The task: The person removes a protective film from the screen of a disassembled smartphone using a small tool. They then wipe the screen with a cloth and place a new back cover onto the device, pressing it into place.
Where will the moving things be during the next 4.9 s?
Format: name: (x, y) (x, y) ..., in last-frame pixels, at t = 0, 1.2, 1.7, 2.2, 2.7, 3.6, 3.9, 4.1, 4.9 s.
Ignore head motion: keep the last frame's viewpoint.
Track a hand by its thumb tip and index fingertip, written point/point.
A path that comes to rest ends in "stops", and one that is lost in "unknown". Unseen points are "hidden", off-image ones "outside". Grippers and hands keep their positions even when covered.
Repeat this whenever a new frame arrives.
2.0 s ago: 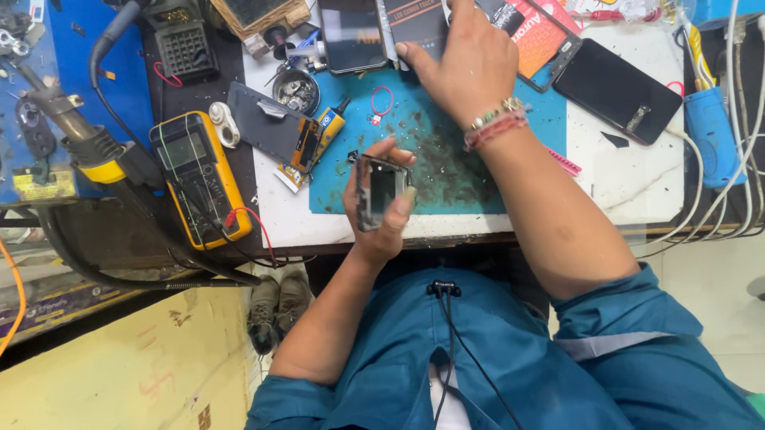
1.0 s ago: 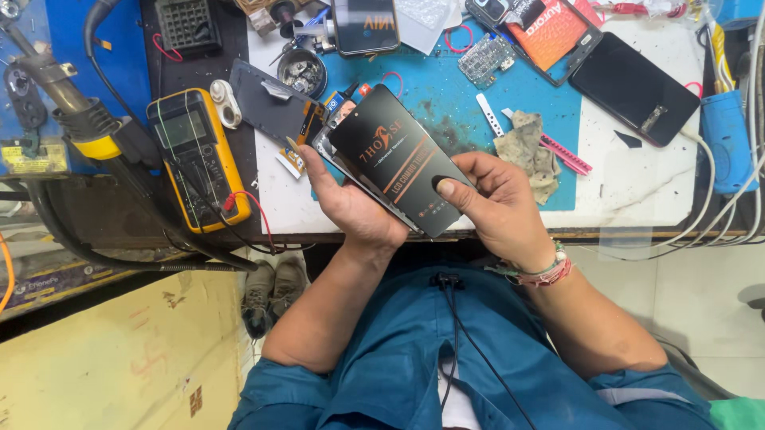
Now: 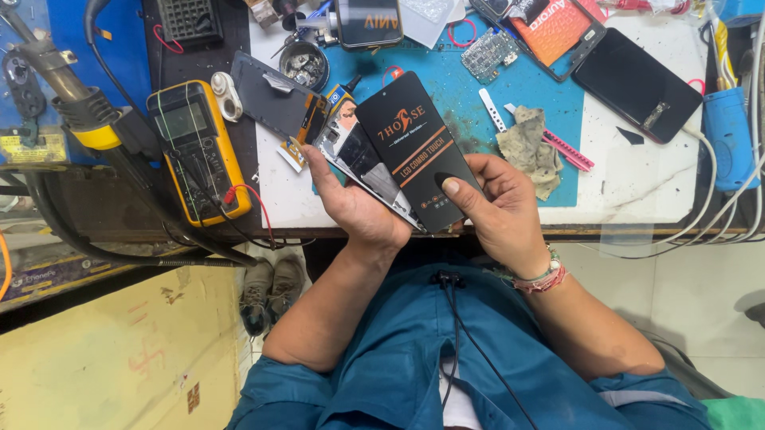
disassembled smartphone body: (362, 162) hidden hidden hidden hidden hidden hidden hidden (391, 158)
replacement LCD screen with orange-printed film: (421, 152) (392, 168) (398, 165) (411, 159) (411, 158) (423, 168) (426, 167) (424, 167) hidden
left hand: (304, 150)/(357, 104) (363, 146)/(403, 114) (380, 144)/(416, 104) (401, 148)/(411, 137) (411, 151)/(413, 134) (391, 162)/(405, 145) (400, 163)/(410, 149) (395, 160)/(411, 153) (408, 147)/(398, 107)
right hand: (453, 184)/(446, 168) (453, 197)/(442, 191) (444, 209)/(442, 210) (458, 205)/(457, 201) (464, 203)/(454, 191) (468, 200)/(454, 197) (468, 198)/(453, 196) (468, 199)/(453, 195) (460, 217)/(452, 194)

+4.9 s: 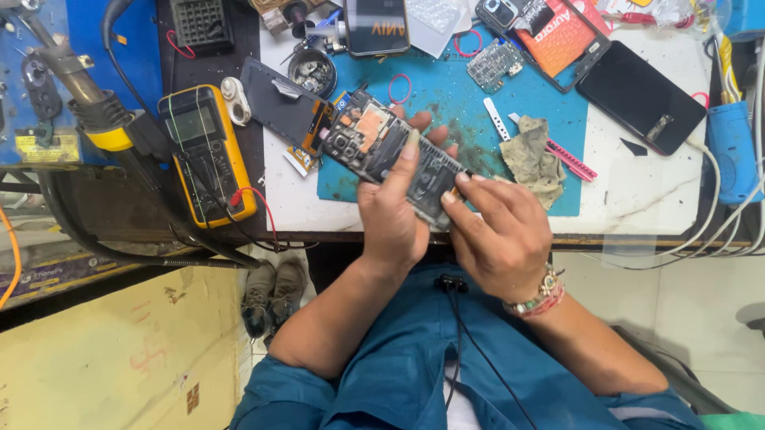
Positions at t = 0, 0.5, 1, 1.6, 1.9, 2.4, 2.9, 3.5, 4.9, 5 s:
disassembled smartphone body: (392, 160) (384, 168) (390, 189) (396, 200) (385, 184) (380, 176) (388, 182) stops
left hand: (409, 148)/(400, 110) (406, 162)/(394, 114) (418, 182)/(405, 135) (430, 202)/(408, 141) (398, 181)/(384, 122) (390, 169)/(385, 120) (402, 179)/(400, 131) (410, 179)/(409, 137) (386, 188)/(393, 130) (391, 201)/(403, 128)
right hand: (460, 218)/(451, 196) (480, 179)/(462, 171) (470, 188)/(460, 177) (468, 188)/(462, 175) (475, 200)/(455, 184) (461, 209)/(448, 206) (468, 185)/(453, 179) (469, 191)/(460, 180) (467, 206)/(453, 196) (472, 204)/(455, 197)

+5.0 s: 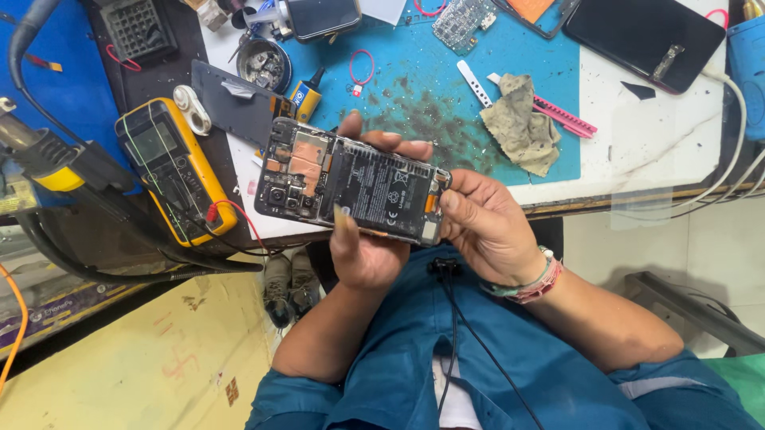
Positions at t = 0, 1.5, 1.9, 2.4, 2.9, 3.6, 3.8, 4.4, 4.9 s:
disassembled smartphone body: (353, 182) (364, 175) (368, 176) (370, 175) (372, 171) (370, 165) (367, 163) (371, 175) (378, 173)
left hand: (344, 216)/(357, 124) (338, 194)/(400, 143) (342, 187)/(404, 145) (343, 184)/(405, 145) (363, 189)/(402, 143) (378, 190)/(398, 137) (368, 182)/(396, 138) (326, 184)/(408, 146) (333, 172)/(409, 153)
right hand: (452, 191)/(434, 186) (456, 211)/(476, 184) (459, 214)/(476, 197) (453, 215)/(475, 204) (453, 213)/(462, 208) (447, 215)/(458, 198) (442, 215)/(456, 207) (431, 244)/(445, 208) (430, 236)/(440, 198)

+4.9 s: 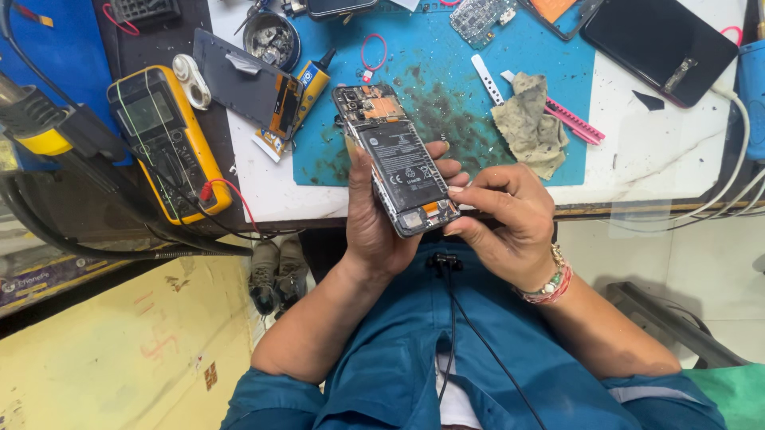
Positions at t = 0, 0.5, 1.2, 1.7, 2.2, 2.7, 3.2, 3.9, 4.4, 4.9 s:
disassembled smartphone body: (396, 159) (400, 161) (403, 165) (401, 166) (399, 163) (402, 164) (405, 168) stops
left hand: (350, 154)/(428, 141) (358, 152)/(433, 145) (355, 157)/(433, 143) (359, 163)/(436, 148) (357, 162)/(439, 147) (357, 160)/(440, 147) (367, 158)/(434, 148) (371, 160)/(438, 154) stops
right hand: (446, 228)/(460, 190) (454, 224)/(464, 193) (452, 238)/(465, 202) (451, 235)/(464, 219) (454, 229)/(468, 221) (451, 233)/(470, 197) (459, 229)/(470, 194) (479, 205)/(489, 182) (480, 207)/(497, 190) (481, 205)/(498, 196)

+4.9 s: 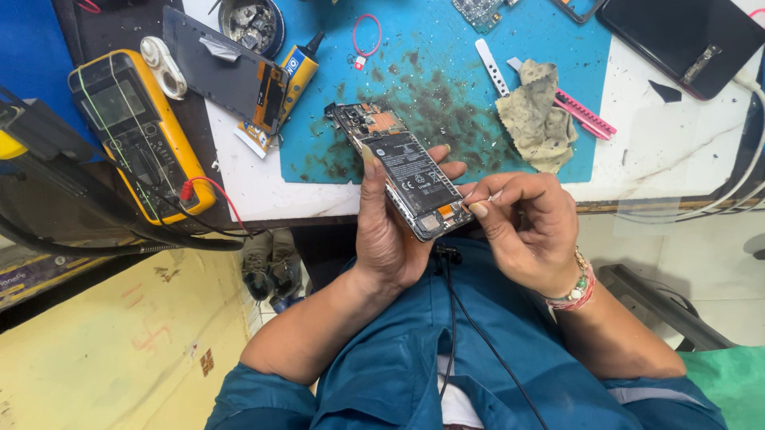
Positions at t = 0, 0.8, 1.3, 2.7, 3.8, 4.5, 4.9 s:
left hand: (364, 164)/(432, 147) (385, 174)/(451, 155) (397, 174)/(449, 154) (419, 181)/(438, 145) (437, 206)/(442, 144) (447, 207)/(443, 144) (446, 206)/(440, 145)
right hand: (482, 206)/(501, 197) (483, 207)/(498, 207) (487, 213)/(491, 210) (468, 217)/(497, 215) (478, 230)/(538, 189) (481, 227)/(542, 188) (477, 218)/(524, 191)

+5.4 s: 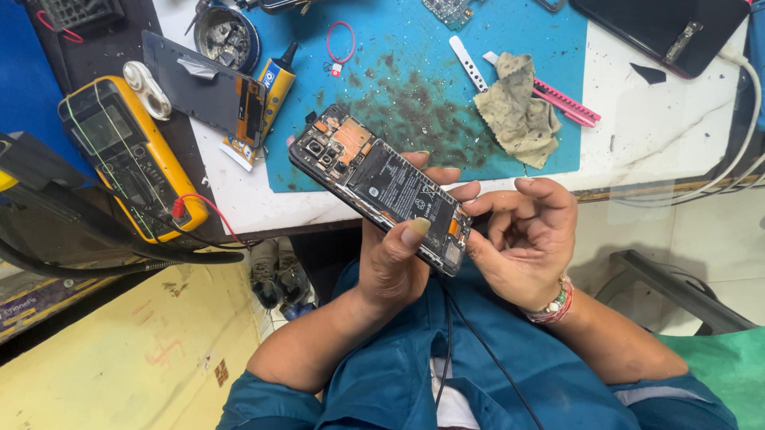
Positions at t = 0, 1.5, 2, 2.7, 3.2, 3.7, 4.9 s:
disassembled smartphone body: (381, 189) (385, 198) (396, 199) (396, 197) (400, 194) (402, 189) (400, 185)
left hand: (414, 229)/(419, 155) (400, 254)/(436, 165) (417, 250)/(441, 167) (410, 249)/(444, 167) (415, 237)/(445, 165) (412, 219)/(443, 164) (419, 220)/(440, 161)
right hand: (467, 236)/(522, 187) (491, 246)/(537, 210) (495, 234)/(537, 197) (499, 235)/(543, 205) (499, 240)/(545, 217) (496, 239)/(536, 219) (475, 249)/(517, 226)

